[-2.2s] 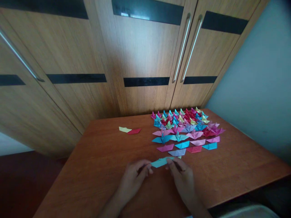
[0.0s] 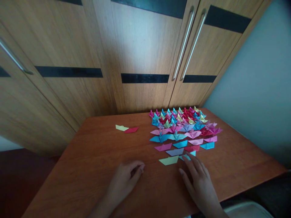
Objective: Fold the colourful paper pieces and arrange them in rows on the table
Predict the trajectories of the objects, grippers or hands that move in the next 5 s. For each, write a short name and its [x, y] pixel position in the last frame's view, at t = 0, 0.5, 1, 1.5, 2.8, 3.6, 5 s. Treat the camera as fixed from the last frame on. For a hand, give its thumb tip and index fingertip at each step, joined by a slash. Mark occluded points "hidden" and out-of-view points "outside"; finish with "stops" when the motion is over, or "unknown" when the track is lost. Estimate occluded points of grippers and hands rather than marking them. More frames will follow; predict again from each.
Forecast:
pale yellow paper boat: [121, 128] [121, 128] [122, 128] [118, 135] [147, 166] [180, 152] [207, 155]
left hand: [141, 167]/[146, 172] [122, 141]/[122, 134] [124, 127]/[119, 126] [121, 136]/[115, 136] [150, 168]/[149, 172] [139, 159]/[140, 162] [138, 158]/[139, 161]
right hand: [182, 171]/[182, 158] [143, 179]/[140, 184] [145, 179]/[140, 182] [146, 175]/[140, 178] [151, 165]/[149, 167] [188, 152]/[185, 154] [198, 158]/[196, 152]

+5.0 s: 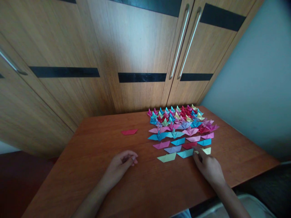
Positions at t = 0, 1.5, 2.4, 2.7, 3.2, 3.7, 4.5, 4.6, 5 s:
red paper boat: [130, 132] [130, 132] [130, 131] [128, 135] [137, 149] [141, 156] stops
left hand: [136, 157]/[138, 159] [136, 157]/[138, 159] [129, 134]/[127, 131] [127, 138]/[128, 135] [134, 150]/[135, 150] [141, 159]/[143, 159] [142, 160]/[144, 164] stops
right hand: [196, 154]/[194, 148] [202, 160]/[202, 151] [144, 176]/[137, 177] [143, 175]/[137, 176] [143, 158]/[142, 153] [143, 157]/[143, 157] [145, 158]/[144, 157] stops

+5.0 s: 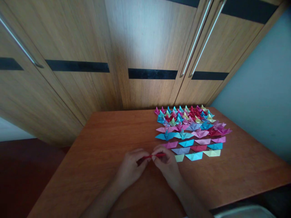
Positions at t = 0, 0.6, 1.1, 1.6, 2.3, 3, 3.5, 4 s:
red paper boat: [152, 156] [152, 156] [151, 157] [149, 158] [149, 156] [150, 155] [162, 156] [235, 151]
left hand: [149, 159]/[151, 163] [149, 159]/[151, 163] [148, 159]/[151, 161] [145, 158]/[149, 161] [146, 157]/[150, 159] [150, 157]/[152, 161] [150, 156]/[155, 160] [143, 153]/[146, 154]
right hand: [154, 157]/[153, 156] [154, 156]/[154, 157] [157, 152]/[155, 154] [153, 158]/[151, 160] [158, 152]/[157, 155] [154, 154]/[151, 158] [173, 153]/[170, 155] [242, 148]/[241, 151]

